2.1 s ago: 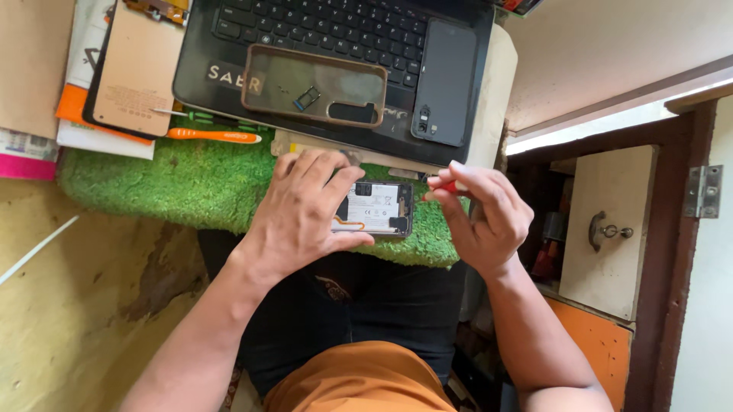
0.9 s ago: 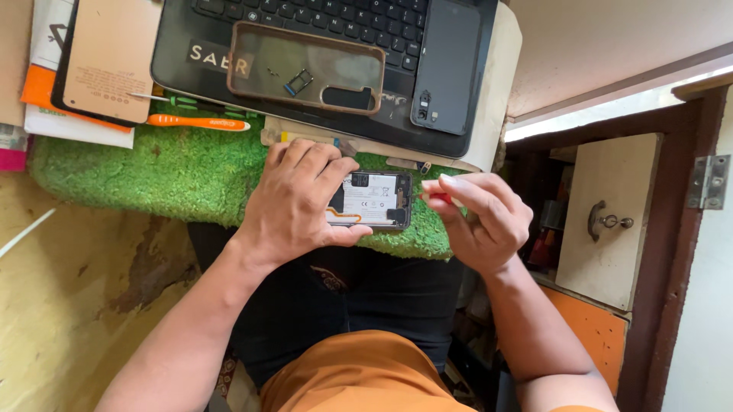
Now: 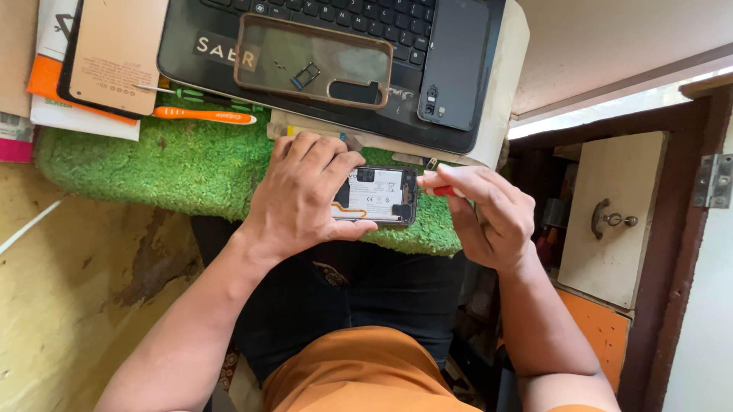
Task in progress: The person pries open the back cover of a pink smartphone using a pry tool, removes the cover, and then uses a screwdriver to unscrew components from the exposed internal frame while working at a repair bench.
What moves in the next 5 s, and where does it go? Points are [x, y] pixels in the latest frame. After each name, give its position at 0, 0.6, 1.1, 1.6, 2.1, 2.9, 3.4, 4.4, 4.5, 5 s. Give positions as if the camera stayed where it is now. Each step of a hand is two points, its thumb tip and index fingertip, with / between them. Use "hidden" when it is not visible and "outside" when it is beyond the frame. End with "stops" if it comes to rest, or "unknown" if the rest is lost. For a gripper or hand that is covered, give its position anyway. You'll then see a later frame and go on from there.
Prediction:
red-handled precision screwdriver: [441, 190] [445, 192] [444, 190] [442, 193] [445, 187] [458, 181] [485, 177] [458, 174] [449, 176] [447, 177]
opened smartphone with exposed battery: [357, 193] [355, 194] [354, 195] [375, 200] [340, 206] [340, 206] [340, 206] [340, 206] [340, 206] [383, 207]
left hand: [371, 230]/[356, 160] [371, 229]/[356, 161] [371, 228]/[357, 160] [384, 223]/[384, 168] [391, 203]/[389, 192] [419, 183]/[414, 189] [409, 198]/[410, 183] [302, 93]/[298, 86] [350, 151]/[338, 141] [377, 192]/[372, 179]
right hand: [452, 191]/[446, 171] [432, 192]/[446, 168] [451, 194]/[450, 170] [422, 197]/[443, 167] [440, 184]/[445, 157] [457, 181]/[459, 158] [487, 175]/[499, 151] [460, 174]/[471, 146] [449, 175]/[458, 149] [441, 175]/[453, 151]

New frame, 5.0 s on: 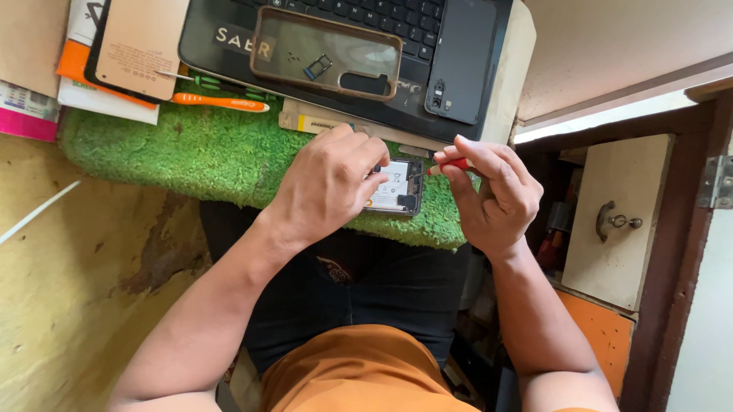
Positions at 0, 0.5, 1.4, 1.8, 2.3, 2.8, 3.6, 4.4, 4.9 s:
red-handled precision screwdriver: [452, 165] [436, 168] [443, 166] [444, 163] [438, 167] [442, 168] [477, 160] [504, 154] [508, 150]
opened smartphone with exposed battery: [389, 187] [393, 186] [389, 190] [392, 176] [392, 177] [325, 176] stops
left hand: [383, 180]/[379, 167] [387, 186]/[387, 171] [376, 179]/[388, 180] [383, 195]/[406, 186] [384, 194]/[408, 185] [410, 175]/[406, 172] [411, 172]/[410, 171] [411, 170]/[406, 161] [410, 159]/[413, 157]
right hand: [446, 164]/[458, 139] [428, 179]/[434, 150] [434, 161]/[441, 137] [435, 161]/[447, 131] [442, 171]/[442, 146] [424, 175]/[445, 142] [482, 159]/[495, 137] [507, 154]/[529, 132] [514, 150]/[534, 126]

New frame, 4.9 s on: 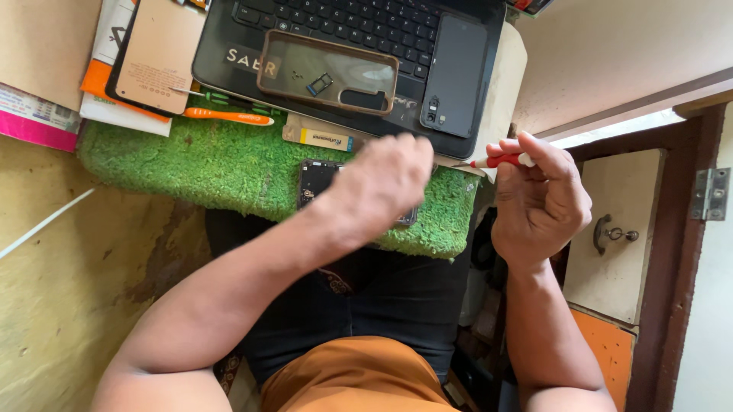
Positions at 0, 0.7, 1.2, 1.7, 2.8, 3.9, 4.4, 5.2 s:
red-handled precision screwdriver: [498, 161] [487, 168] [437, 200] [440, 200] [432, 220] [425, 217] [411, 217] [410, 216]
opened smartphone with exposed battery: [323, 183] [323, 183] [385, 196] stops
left hand: [408, 171]/[411, 169] [293, 60]/[291, 56] [380, 217]/[382, 173] [374, 221]/[380, 175] [370, 221]/[379, 182] stops
right hand: [505, 161]/[522, 138] [489, 168]/[506, 143] [433, 200]/[443, 176] [433, 201]/[445, 175] [419, 239]/[434, 205] [420, 213]/[428, 194] [430, 224]/[420, 212] [425, 228]/[417, 214]

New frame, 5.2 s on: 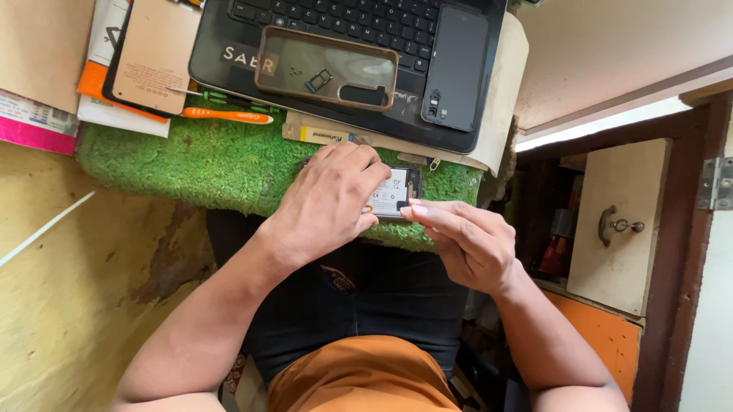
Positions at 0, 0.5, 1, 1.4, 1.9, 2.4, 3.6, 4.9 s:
red-handled precision screwdriver: [415, 212] [420, 213] [428, 216] [429, 211] [437, 207] [470, 196] [448, 203] [420, 216]
opened smartphone with exposed battery: [392, 191] [395, 195] [396, 200] [331, 189] [331, 189] [331, 189] [391, 196] [387, 193]
left hand: [374, 217]/[384, 178] [386, 224]/[397, 183] [386, 222]/[398, 183] [403, 221]/[404, 209] [413, 208]/[407, 212] [395, 196]/[389, 189] [383, 230]/[388, 173] [372, 221]/[380, 170]
right hand: [430, 224]/[421, 210] [425, 233]/[422, 210] [417, 215]/[427, 198] [426, 208]/[432, 195] [442, 207]/[442, 197] [474, 196]/[485, 184] [446, 202]/[453, 182] [439, 226]/[426, 216]

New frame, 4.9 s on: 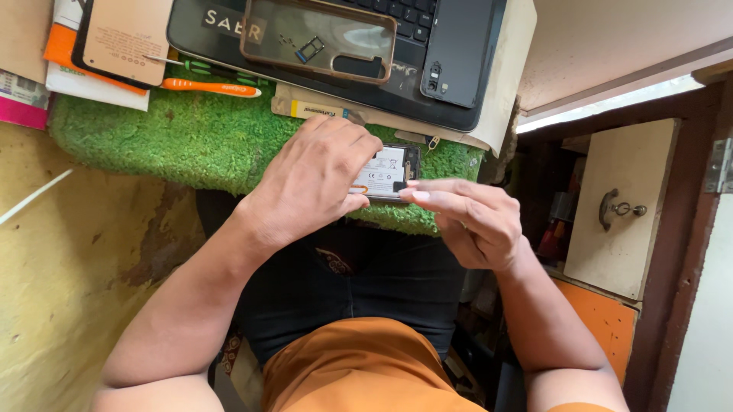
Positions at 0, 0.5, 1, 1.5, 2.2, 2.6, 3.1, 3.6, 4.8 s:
red-handled precision screwdriver: [417, 197] [428, 199] [431, 190] [421, 189] [427, 191] [433, 195] [437, 194] [430, 194] [480, 173]
opened smartphone with exposed battery: [383, 172] [380, 172] [369, 169] [371, 167] [371, 168] [371, 169] [383, 176] [342, 169] [342, 169]
left hand: [367, 202]/[376, 148] [368, 202]/[375, 146] [359, 203]/[372, 135] [358, 202]/[373, 141] [359, 203]/[370, 145] [360, 200]/[371, 141] [387, 207]/[396, 150] [406, 198]/[410, 190] [272, 41]/[271, 47]
right hand: [437, 207]/[424, 196] [411, 209]/[424, 181] [433, 192]/[433, 175] [440, 202]/[427, 181] [426, 195]/[426, 180] [426, 203]/[431, 183] [447, 199]/[441, 182] [441, 194]/[433, 181] [486, 173]/[488, 159]

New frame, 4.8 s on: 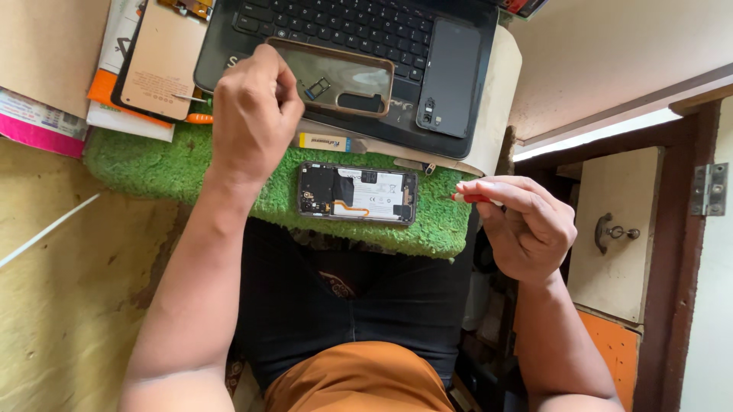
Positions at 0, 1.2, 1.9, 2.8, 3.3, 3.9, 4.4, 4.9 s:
red-handled precision screwdriver: [473, 197] [386, 139] [375, 150] [381, 149] [374, 153] [374, 148] [374, 152] [384, 151]
left hand: [285, 82]/[284, 87] [340, 223]/[341, 158] [341, 226]/[340, 158] [338, 225]/[347, 163] [339, 224]/[354, 168] [337, 223]/[353, 168] [338, 225]/[336, 157] [343, 223]/[336, 158]
right hand: [479, 197]/[479, 184] [387, 139]/[394, 110] [369, 145]/[364, 123] [390, 154]/[390, 125] [366, 162]/[368, 130] [371, 151]/[379, 119] [373, 157]/[371, 123] [365, 153]/[380, 117]

